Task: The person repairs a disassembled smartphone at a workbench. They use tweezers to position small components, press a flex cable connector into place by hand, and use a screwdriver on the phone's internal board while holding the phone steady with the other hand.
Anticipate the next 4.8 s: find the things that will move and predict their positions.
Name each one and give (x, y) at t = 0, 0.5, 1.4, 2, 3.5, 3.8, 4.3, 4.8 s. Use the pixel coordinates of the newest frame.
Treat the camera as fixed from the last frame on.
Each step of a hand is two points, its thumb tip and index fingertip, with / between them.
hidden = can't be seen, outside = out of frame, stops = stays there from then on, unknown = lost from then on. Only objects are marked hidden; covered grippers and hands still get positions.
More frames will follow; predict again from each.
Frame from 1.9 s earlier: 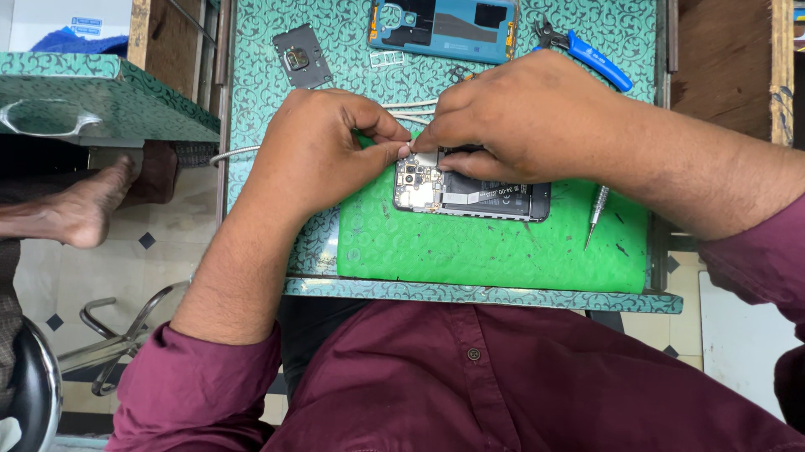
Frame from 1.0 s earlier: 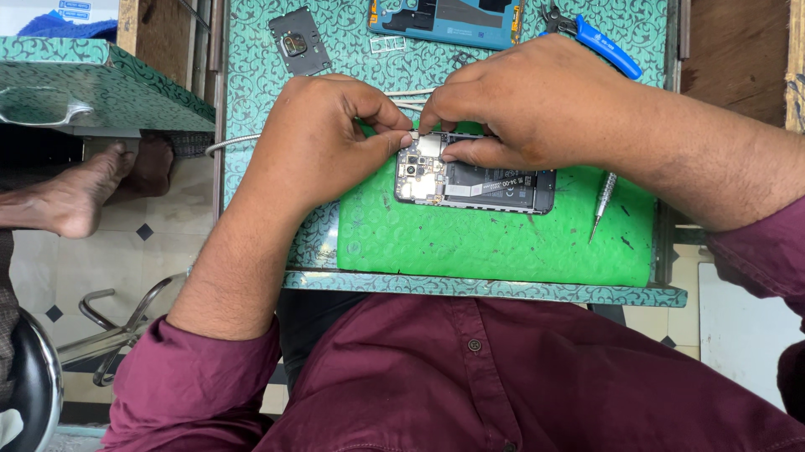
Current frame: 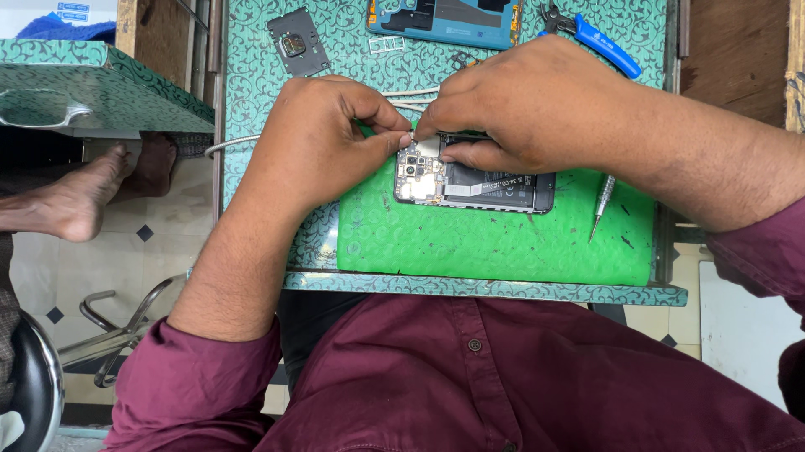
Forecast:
left hand: (403, 140)/(397, 126) (401, 140)/(397, 124) (397, 133)/(393, 124) (403, 136)/(393, 127) (296, 71)/outside (295, 78)/outside (291, 73)/outside (289, 74)/outside
right hand: (450, 164)/(429, 135) (451, 164)/(439, 144) (458, 218)/(434, 120) (465, 215)/(441, 125) (452, 177)/(440, 85) (455, 177)/(439, 90) stops

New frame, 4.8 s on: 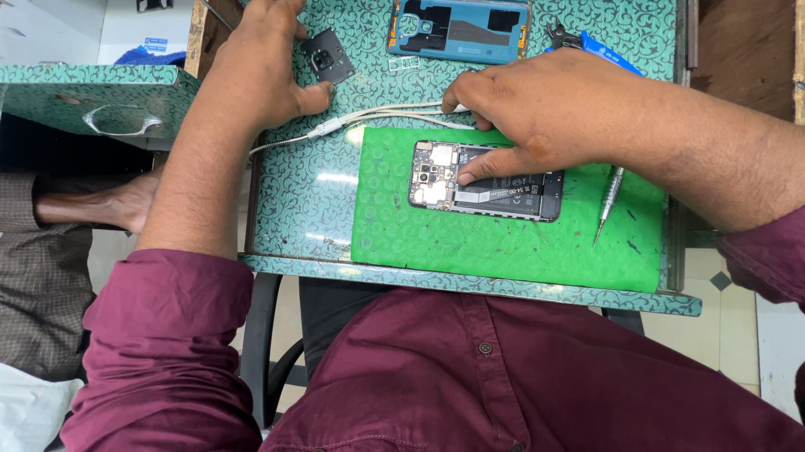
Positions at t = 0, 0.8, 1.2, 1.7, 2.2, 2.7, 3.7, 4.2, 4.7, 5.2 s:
opened smartphone with exposed battery: (485, 183) (485, 183) (485, 183) (485, 183) (485, 183) (485, 183) (485, 183) (484, 183) (482, 140) (486, 143)
black motherboard cover with camera lens: (327, 58) (319, 50) (364, 106) (414, 175) (429, 174) (413, 167) (373, 204) stops
left hand: (323, 94)/outside (318, 87)/(276, 2) (349, 145)/(324, 24) (395, 210)/(404, 129) (408, 216)/(427, 139) (393, 208)/(407, 134) (364, 237)/(369, 151) (414, 217)/(433, 139) (415, 148)/(465, 59) (464, 97)/(491, 46)
right hand: (468, 179)/(451, 102) (466, 180)/(451, 103) (468, 170)/(459, 105) (478, 130)/(460, 106) (482, 130)/(465, 110) (493, 128)/(484, 118) (520, 151)/(529, 140) (526, 152)/(530, 138) (526, 139)/(527, 139) (521, 130)/(523, 128)

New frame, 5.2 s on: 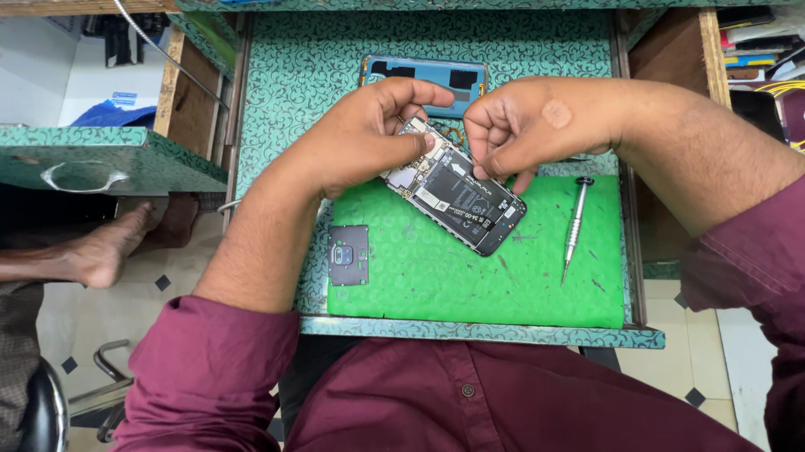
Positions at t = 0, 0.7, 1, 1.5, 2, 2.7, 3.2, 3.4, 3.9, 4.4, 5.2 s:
opened smartphone with exposed battery: (454, 187) (458, 172) (453, 165) (445, 153) (442, 156) (448, 153) stops
left hand: (431, 146)/(453, 99) (432, 125)/(446, 75) (433, 119)/(440, 73) (418, 105)/(422, 73) (415, 105)/(418, 74) (431, 103)/(434, 59) (438, 102)/(439, 56) (440, 101)/(441, 57) (440, 102)/(439, 59) (447, 110)/(433, 35) (422, 93)/(427, 44)
right hand: (486, 174)/(488, 171) (465, 146)/(464, 131) (460, 136)/(457, 127) (480, 135)/(462, 128) (494, 165)/(488, 163) (468, 110)/(461, 109) (468, 110)/(457, 101) (469, 109)/(457, 100) (461, 103)/(465, 104) (466, 112)/(474, 110) (458, 95)/(469, 100)

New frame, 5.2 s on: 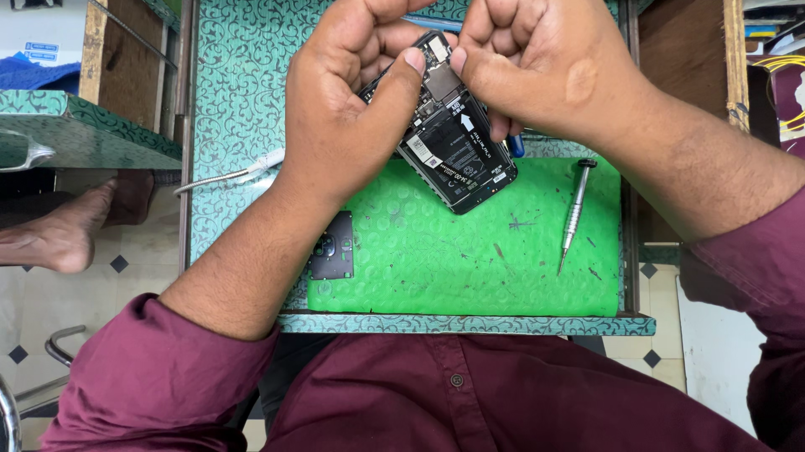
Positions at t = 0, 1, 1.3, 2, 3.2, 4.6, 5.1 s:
opened smartphone with exposed battery: (444, 127) (444, 128) (445, 130) (445, 132) (452, 147) (454, 155) (455, 156)
left hand: (415, 57)/outside (416, 69)/(418, 29) (417, 71)/(416, 24) (422, 71)/(414, 7) (433, 86)/(433, 15) (437, 95)/(441, 5) (434, 100)/(444, 13)
right hand: (454, 61)/(466, 68) (452, 68)/(459, 77) (448, 73)/(457, 77) (441, 76)/(461, 81) (445, 83)/(478, 88) (446, 90)/(492, 94) (447, 97)/(491, 101)

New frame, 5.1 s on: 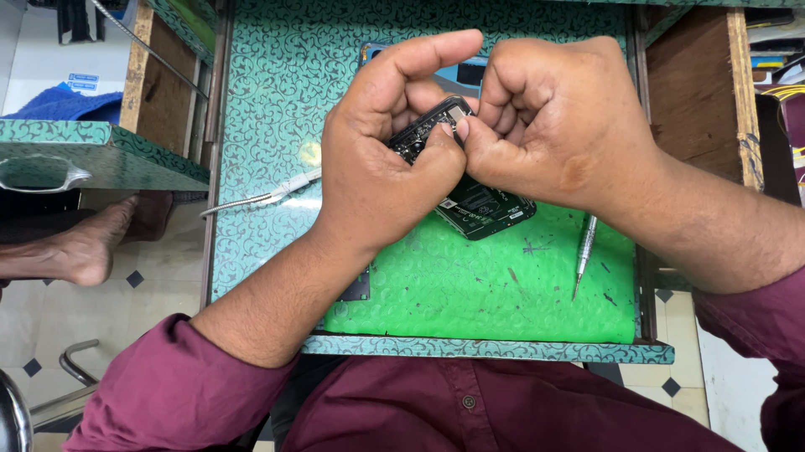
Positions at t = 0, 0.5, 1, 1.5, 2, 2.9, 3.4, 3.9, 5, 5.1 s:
left hand: (450, 130)/(460, 51) (455, 127)/(471, 44) (460, 128)/(475, 54) (455, 129)/(472, 45) (463, 130)/(473, 52) (464, 128)/(480, 60) (464, 124)/(477, 52) (461, 125)/(467, 38) (456, 135)/(476, 40) (455, 137)/(474, 41)
right hand: (462, 126)/(505, 130) (464, 124)/(505, 129) (468, 121)/(507, 127) (474, 122)/(511, 125) (474, 125)/(512, 128) (473, 123)/(512, 127) (474, 124)/(505, 123) (477, 113)/(511, 118) (476, 128)/(515, 127) (474, 127)/(517, 127)

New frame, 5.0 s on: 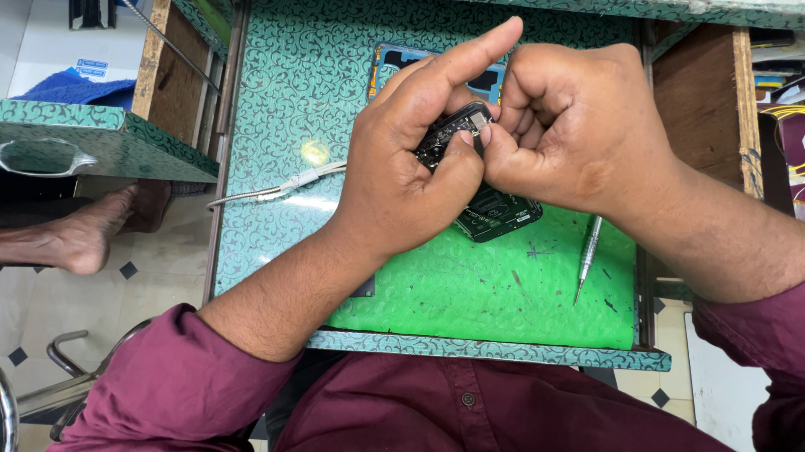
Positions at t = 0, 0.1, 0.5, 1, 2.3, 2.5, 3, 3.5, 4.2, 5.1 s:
opened smartphone with exposed battery: (483, 192) (484, 192) (484, 193) (484, 194) (478, 190) (476, 191) (475, 193) (475, 194) (476, 193) (474, 167)
left hand: (468, 138)/(495, 45) (466, 140)/(492, 46) (466, 140)/(498, 49) (462, 140)/(496, 48) (474, 135)/(489, 38) (469, 138)/(487, 41) (471, 148)/(490, 28) (476, 147)/(491, 39) (475, 143)/(497, 41) (471, 122)/(480, 26)
right hand: (486, 132)/(525, 132) (484, 131)/(526, 133) (487, 135)/(527, 133) (487, 132)/(528, 132) (477, 133)/(524, 136) (475, 135)/(524, 136) (475, 140)/(525, 139) (475, 140)/(527, 143) (477, 138)/(527, 141) (479, 119)/(503, 119)

